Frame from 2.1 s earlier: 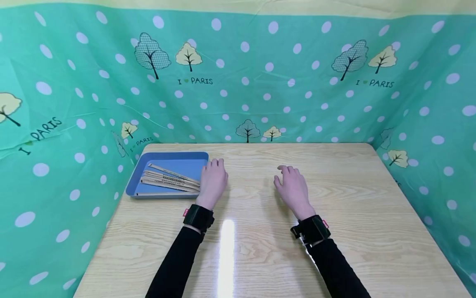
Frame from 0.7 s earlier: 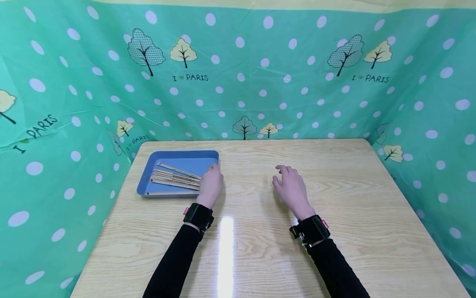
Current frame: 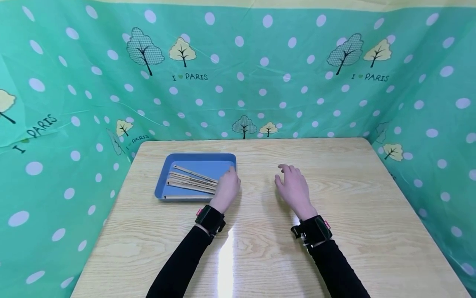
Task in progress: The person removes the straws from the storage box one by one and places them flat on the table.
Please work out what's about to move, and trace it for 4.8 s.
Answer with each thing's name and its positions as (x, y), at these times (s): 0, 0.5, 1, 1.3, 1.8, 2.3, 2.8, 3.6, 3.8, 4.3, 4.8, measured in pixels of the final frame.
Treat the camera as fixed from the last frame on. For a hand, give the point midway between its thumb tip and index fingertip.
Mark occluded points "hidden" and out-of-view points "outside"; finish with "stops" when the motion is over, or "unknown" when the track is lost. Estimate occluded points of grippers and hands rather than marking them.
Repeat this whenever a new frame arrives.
blue plastic tray: (196, 176) (215, 182) (228, 187) (234, 188) (241, 190) (240, 191) (241, 191) (255, 194) (257, 195) (259, 195) (263, 195)
left hand: (235, 174) (256, 181) (271, 190) (278, 192) (285, 194) (271, 192) (253, 191) (231, 187) (232, 184) (248, 186) (255, 187)
right hand: (279, 172) (285, 173) (286, 172) (290, 171) (292, 171) (277, 165) (274, 170) (287, 173) (289, 173) (291, 173) (294, 173)

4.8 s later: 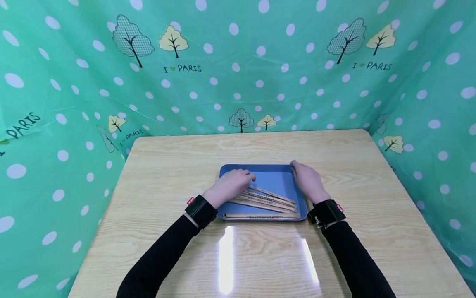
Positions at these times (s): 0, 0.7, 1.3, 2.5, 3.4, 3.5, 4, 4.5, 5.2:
blue plastic tray: (261, 192) (275, 194) stops
paper-wrapped straw: (263, 190) (263, 190) (263, 190) (275, 190) (226, 178) (217, 180) (186, 195) (175, 200) (172, 200)
left hand: (253, 184) (257, 184) (262, 187) (270, 189) (228, 179) (218, 180) (184, 199) (171, 204) (169, 205)
right hand: (293, 169) (305, 171) stops

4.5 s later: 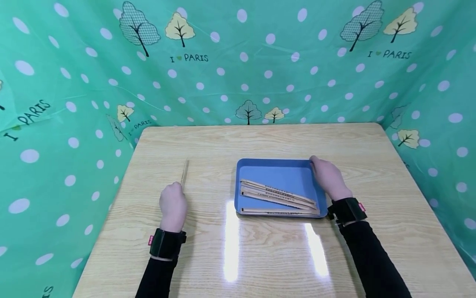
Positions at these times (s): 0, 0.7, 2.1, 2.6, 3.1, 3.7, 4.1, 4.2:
left hand: (177, 194) (174, 196) (272, 183) (284, 185) (282, 186) (286, 189) (285, 196) (285, 197)

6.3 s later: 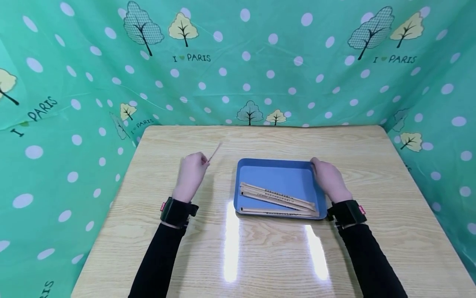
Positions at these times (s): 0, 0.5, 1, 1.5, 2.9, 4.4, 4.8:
paper-wrapped straw: (203, 165) (187, 179) (182, 187) (180, 190) stops
left hand: (208, 164) (187, 175) (180, 181) (179, 182) (255, 171) (282, 189) (283, 188)

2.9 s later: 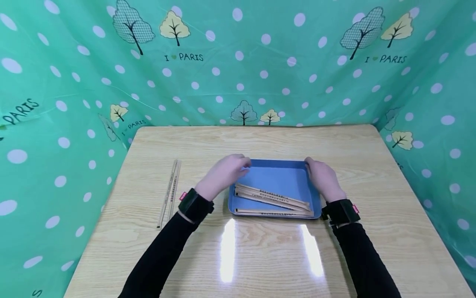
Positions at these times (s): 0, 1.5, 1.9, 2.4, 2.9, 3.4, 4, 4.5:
paper-wrapped straw: (273, 194) (273, 192) (274, 190) (273, 183) (271, 177) (249, 170) (199, 174) (180, 189)
left hand: (249, 171) (276, 189) (277, 188) (274, 182) (272, 177) (250, 169) (199, 177) (175, 189)

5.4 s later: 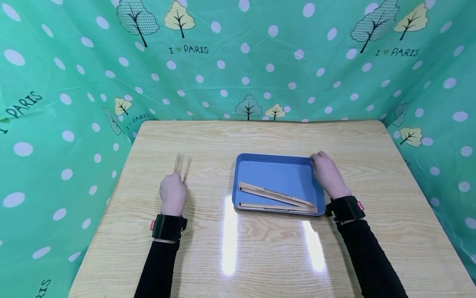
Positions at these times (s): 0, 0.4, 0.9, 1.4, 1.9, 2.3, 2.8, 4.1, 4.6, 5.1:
paper-wrapped straw: (277, 193) (277, 193) (277, 193) (277, 193) (277, 193) (278, 196) (278, 196) (278, 186) (270, 169) (253, 164)
left hand: (177, 186) (215, 173) (260, 173) (279, 186) (281, 193) (277, 195) (276, 197) (284, 188) (275, 171) (258, 163)

